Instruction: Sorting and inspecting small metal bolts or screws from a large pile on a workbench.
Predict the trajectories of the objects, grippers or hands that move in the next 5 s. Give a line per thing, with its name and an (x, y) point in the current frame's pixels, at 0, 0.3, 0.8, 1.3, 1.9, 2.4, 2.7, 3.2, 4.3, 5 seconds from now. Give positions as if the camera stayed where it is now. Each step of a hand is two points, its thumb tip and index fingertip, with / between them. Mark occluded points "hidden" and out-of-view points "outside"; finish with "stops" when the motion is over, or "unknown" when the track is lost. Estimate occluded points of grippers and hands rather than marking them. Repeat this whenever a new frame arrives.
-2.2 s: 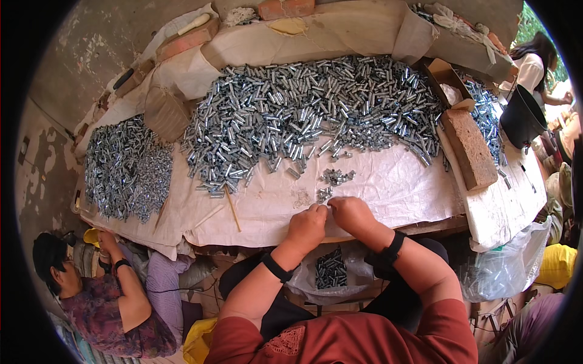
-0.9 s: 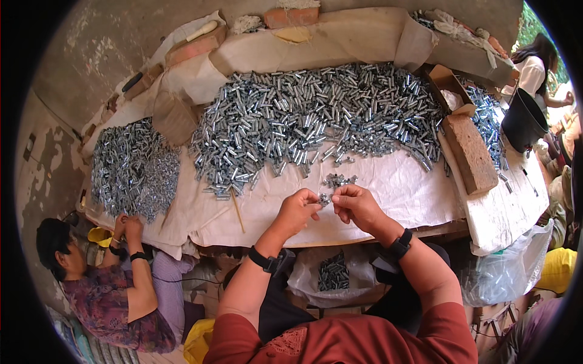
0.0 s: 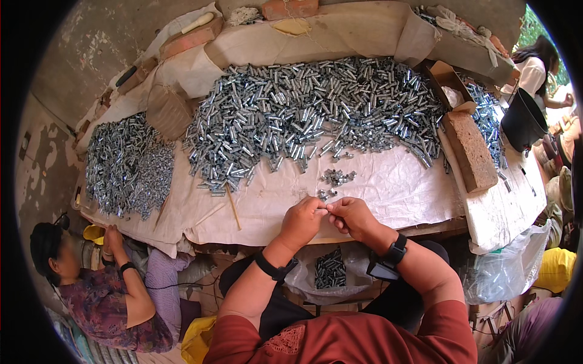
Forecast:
silver sleeve bolt: hidden hidden hidden hidden hidden hidden hidden hidden (315, 179) (328, 203)
small silver nut: hidden hidden hidden (334, 186) (333, 193) (331, 204) (332, 204) hidden hidden hidden
left hand: (323, 210)/(322, 205) (321, 214)/(321, 213) (329, 228)/(328, 221) (302, 170)/(295, 167) (325, 204)/(323, 198) (321, 209)/(319, 205) (322, 209)/(321, 204) (328, 210)/(328, 209) (312, 183)/(310, 179) (329, 206)/(329, 203)
right hand: (330, 205)/(331, 210) (330, 212)/(328, 208) (340, 194)/(342, 191) (343, 191)/(338, 186) (339, 190)/(336, 194) (335, 197)/(335, 200) (334, 199)/(334, 203) (340, 196)/(337, 192) (352, 197)/(354, 198) (338, 194)/(337, 197)

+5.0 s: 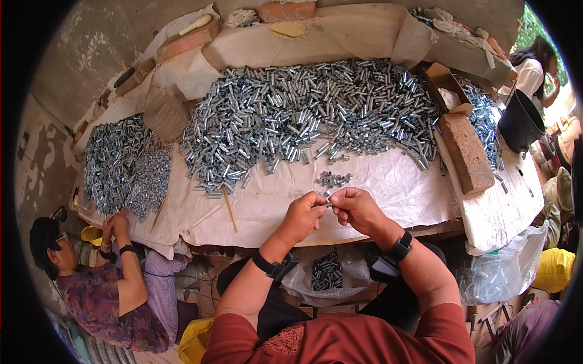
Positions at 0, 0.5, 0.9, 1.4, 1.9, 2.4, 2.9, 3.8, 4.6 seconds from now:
silver sleeve bolt: (324, 205) (325, 220) hidden hidden hidden hidden hidden hidden hidden
silver sleeve bolt: hidden hidden hidden hidden (295, 181) (322, 206) (323, 207) (321, 210) (320, 215)
small silver nut: hidden (342, 199) (340, 197) (343, 199) (339, 195) (328, 203) (329, 206) hidden hidden
left hand: (325, 208)/(325, 205) (324, 218)/(322, 216) (325, 224)/(325, 222) (287, 175)/(287, 167) (289, 174)/(289, 163) (316, 201)/(315, 204) (314, 197)/(313, 204) (314, 200)/(312, 207) (320, 209)/(317, 211)
right hand: (334, 196)/(333, 199) (327, 220)/(327, 225) (347, 203)/(346, 202) (351, 205)/(351, 206) (338, 200)/(338, 200) (334, 197)/(332, 202) (335, 199)/(333, 204) (330, 210)/(329, 209) (325, 213)/(324, 214)

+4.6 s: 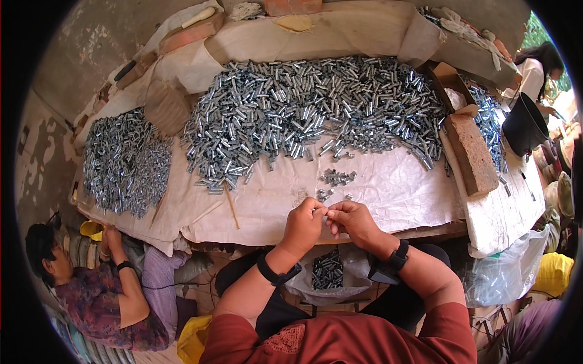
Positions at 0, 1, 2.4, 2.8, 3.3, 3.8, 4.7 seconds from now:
left hand: (324, 207)/(321, 209) (331, 217)/(329, 214) (320, 200)/(318, 202) (325, 210)/(321, 209) (327, 220)/(326, 217) (310, 183)/(315, 170) (304, 190)/(300, 183)
right hand: (329, 211)/(327, 213) (350, 197)/(350, 196) (337, 197)/(334, 200) (328, 210)/(328, 214) (338, 195)/(336, 191) (339, 202)/(341, 201) (339, 194)/(337, 195)

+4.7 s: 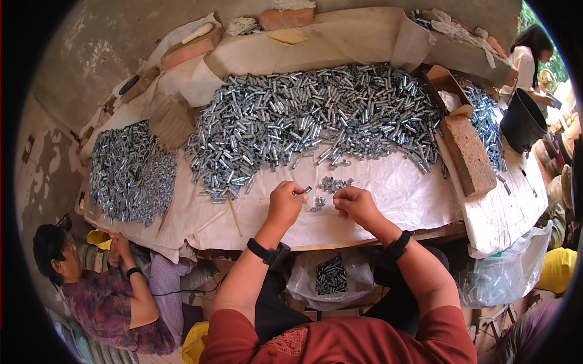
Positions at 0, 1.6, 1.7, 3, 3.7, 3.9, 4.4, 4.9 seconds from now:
small silver nut: hidden hidden hidden (343, 200) (335, 219) (328, 222) (328, 223) hidden
left hand: (303, 198)/(300, 192) (327, 222)/(327, 221) (328, 223)/(328, 221) (299, 208)/(299, 208) (313, 216)/(314, 216) (316, 217)/(316, 219) (319, 221)/(317, 223) (320, 226)/(316, 224)
right hand: (337, 201)/(336, 202) (337, 194)/(338, 189) (337, 193)/(338, 188) (345, 202)/(345, 201) (341, 218)/(338, 217) (334, 217)/(330, 217) (332, 216)/(331, 219) (324, 224)/(323, 229)

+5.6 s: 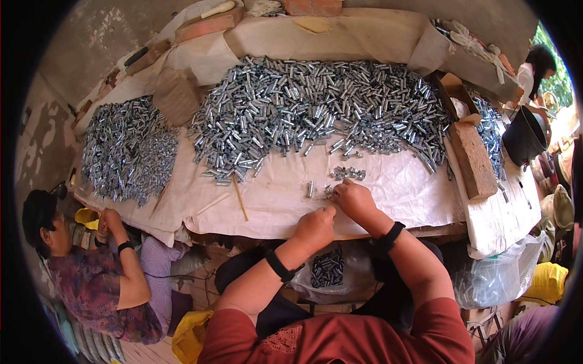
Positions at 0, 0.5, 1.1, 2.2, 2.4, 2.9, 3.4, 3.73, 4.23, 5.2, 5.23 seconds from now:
silver sleeve bolt: (311, 189) (323, 194) (338, 200) hidden hidden hidden hidden hidden hidden hidden hidden
handful of silver bolts: hidden hidden hidden hidden hidden (226, 171) (226, 171) (229, 158) (275, 159) (303, 173) (303, 173)
left hand: (330, 222)/(331, 218) (315, 194)/(309, 191) (335, 207)/(334, 201) (328, 215)/(329, 213) (327, 217)/(329, 214) (297, 191)/(291, 170) (231, 177)/(219, 174) (241, 153)/(221, 153) (279, 154)/(269, 141) (292, 199)/(290, 193) (291, 198)/(290, 193)
right hand: (335, 197)/(340, 196) (345, 193)/(341, 192) (349, 191)/(348, 194) (341, 200)/(339, 198) (336, 200)/(332, 196) (335, 203)/(339, 204) (335, 203)/(339, 202) (337, 204)/(341, 204) (336, 201)/(336, 199) (343, 196)/(342, 195) (343, 196)/(342, 195)

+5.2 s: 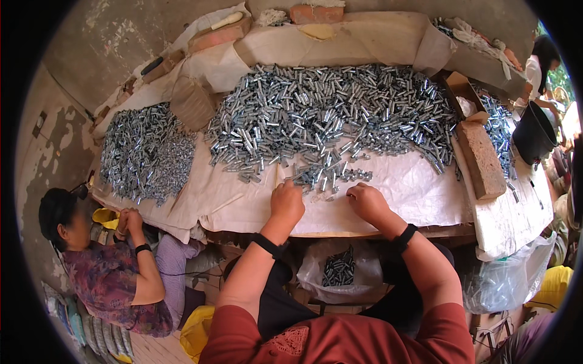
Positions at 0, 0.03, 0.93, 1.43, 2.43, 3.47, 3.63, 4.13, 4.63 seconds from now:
left hand: (303, 199)/(301, 194) (302, 199)/(300, 194) (339, 213)/(336, 208) (335, 213)/(332, 210) (345, 215)/(345, 212) (337, 199)/(335, 193) (346, 205)/(343, 200) (343, 206)/(340, 202) (345, 212)/(345, 211)
right hand: (351, 196)/(350, 196) (352, 196)/(351, 196) (351, 197)/(348, 200) (348, 202)/(346, 206) (370, 180)/(371, 178) (358, 189)/(358, 192) (358, 189)/(358, 193) (356, 193)/(355, 196) (358, 199)/(358, 200)

